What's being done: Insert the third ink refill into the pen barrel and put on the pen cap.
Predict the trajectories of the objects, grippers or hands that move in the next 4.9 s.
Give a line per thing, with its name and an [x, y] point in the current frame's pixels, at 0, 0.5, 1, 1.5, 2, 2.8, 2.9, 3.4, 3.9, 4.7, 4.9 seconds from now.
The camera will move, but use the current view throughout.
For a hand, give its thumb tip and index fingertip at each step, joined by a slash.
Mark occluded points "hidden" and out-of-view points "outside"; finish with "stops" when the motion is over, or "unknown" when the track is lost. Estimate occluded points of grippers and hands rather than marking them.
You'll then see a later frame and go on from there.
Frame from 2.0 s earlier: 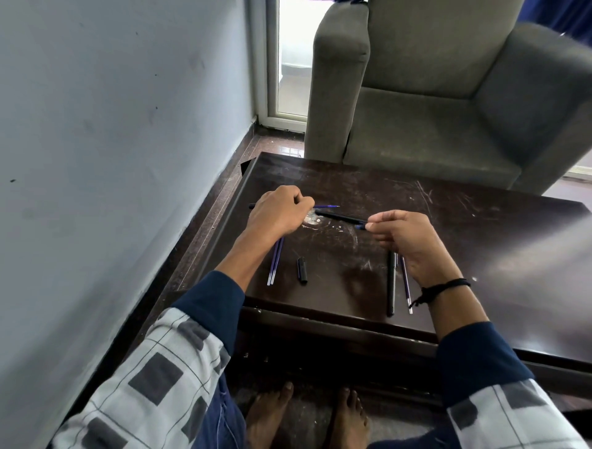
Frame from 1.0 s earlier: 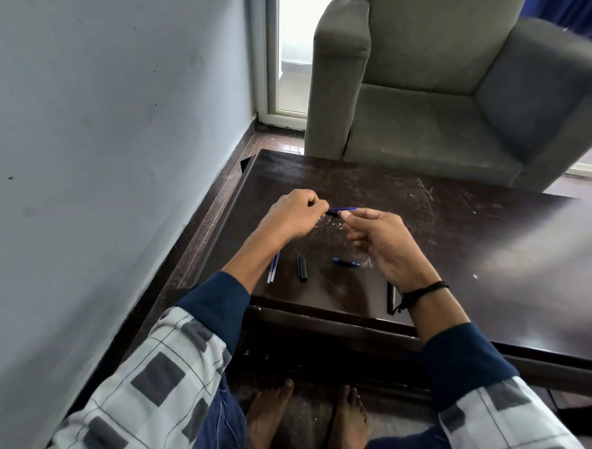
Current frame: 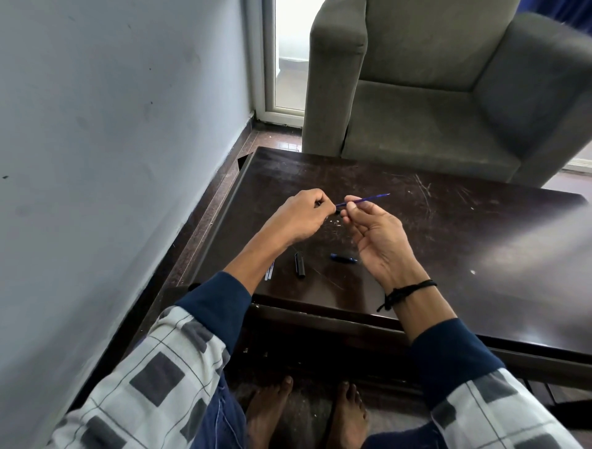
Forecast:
black pen barrel: [319, 205] [317, 205] [317, 205] [316, 206] [318, 207] [318, 213] [318, 214] hidden hidden [280, 196] [279, 188]
blue ink refill: [359, 200] [382, 208] [383, 254] [388, 259] [405, 262] [398, 264] stops
blue ink refill: [272, 270] [272, 270] [272, 270] [272, 270] [272, 270] [272, 270] [272, 270] [272, 270] [272, 270] [286, 240] [292, 241]
left hand: [333, 202]/[333, 210] [330, 206]/[332, 214] [330, 206]/[331, 213] [330, 206]/[332, 213] [331, 208]/[333, 214] [332, 216]/[333, 220] [331, 217]/[332, 221] [278, 202]/[283, 206] [273, 197]/[277, 200] [274, 200]/[281, 196] [275, 188]/[281, 187]
right hand: [348, 208]/[345, 200] [381, 203]/[380, 208] [379, 253]/[389, 247] [386, 252]/[395, 254] [403, 257]/[412, 254] [386, 237]/[382, 240] [376, 237]/[375, 239] [297, 260]/[287, 253] [284, 278]/[274, 270] [293, 276]/[280, 275] [292, 276]/[277, 271]

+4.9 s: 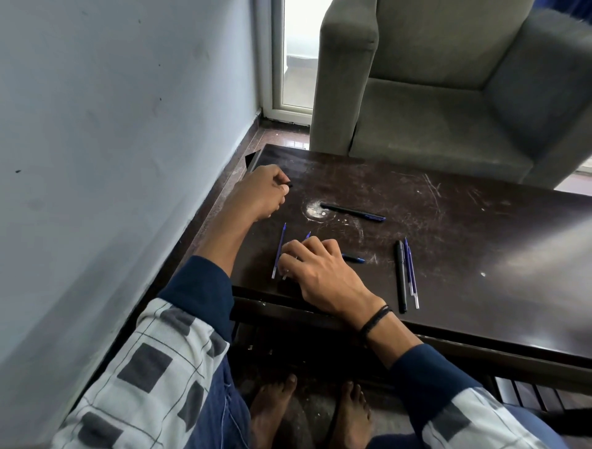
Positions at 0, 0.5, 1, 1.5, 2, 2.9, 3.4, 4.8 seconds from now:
black pen barrel: [287, 185] [297, 220] [301, 221] [301, 225] [308, 230] [305, 228] [305, 228] [300, 229]
blue-black pen tip section: [353, 259] [353, 259] [353, 259] [353, 259] [353, 259] [353, 259] [353, 259] [365, 207]
blue ink refill: [305, 239] [373, 195] [372, 194] [364, 193] [365, 204] [349, 206] [348, 210] [342, 213]
left hand: [283, 185]/[289, 184] [315, 210]/[330, 208] [320, 213]/[333, 208] [322, 219]/[329, 214] [332, 222]/[338, 217] [329, 219]/[334, 213] [328, 219]/[334, 214] [320, 222]/[328, 218]
right hand: [299, 274]/[284, 268] [350, 209]/[346, 205] [345, 211]/[340, 208] [346, 216]/[330, 211] [363, 201]/[358, 193] [350, 204]/[342, 199] [350, 204]/[344, 200] [366, 212]/[362, 206]

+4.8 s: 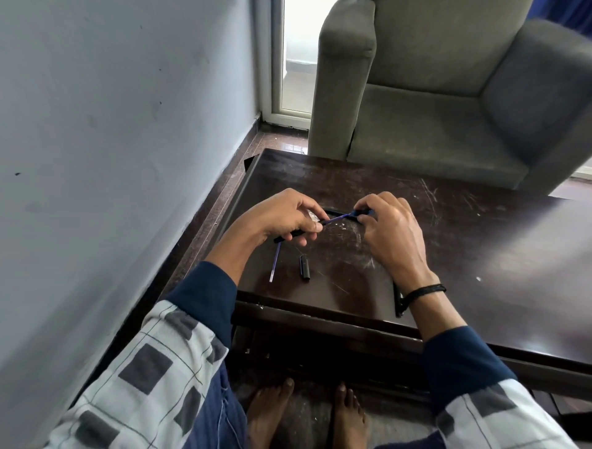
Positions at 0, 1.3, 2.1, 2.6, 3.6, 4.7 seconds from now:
black pen barrel: [298, 232] [319, 228] [321, 224] [323, 223] [324, 226] [328, 227]
blue-black pen tip section: [362, 212] [338, 228] [339, 224] [341, 222] [343, 226] [348, 228]
left hand: [318, 226]/[326, 222] [322, 235]/[329, 227] [325, 232]/[333, 223] [325, 230]/[334, 222] [327, 232]/[334, 223] [330, 233]/[335, 227]
right hand: [363, 216]/[359, 210] [340, 229]/[339, 224] [335, 225]/[337, 217] [338, 225]/[335, 221] [334, 231]/[337, 225] [334, 226]/[341, 221]

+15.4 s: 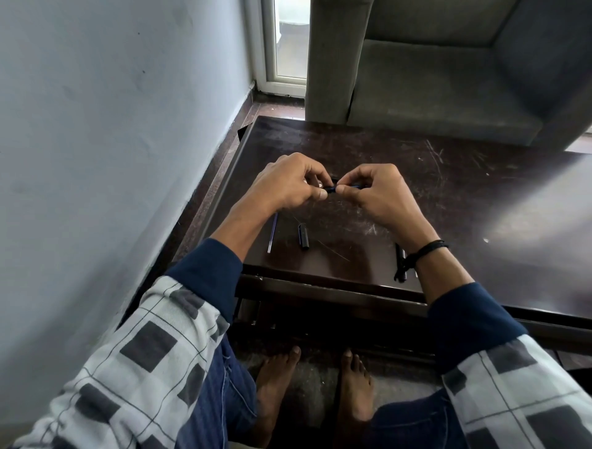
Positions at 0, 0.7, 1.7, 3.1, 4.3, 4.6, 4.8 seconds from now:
blue-black pen tip section: [334, 189] [340, 187] [344, 185] [343, 180] stops
right hand: [336, 187]/[340, 187] [342, 178]/[349, 189] [345, 168]/[348, 195] [348, 166]/[348, 192] [345, 165]/[349, 178] [348, 171]/[354, 186] [350, 169]/[356, 192]

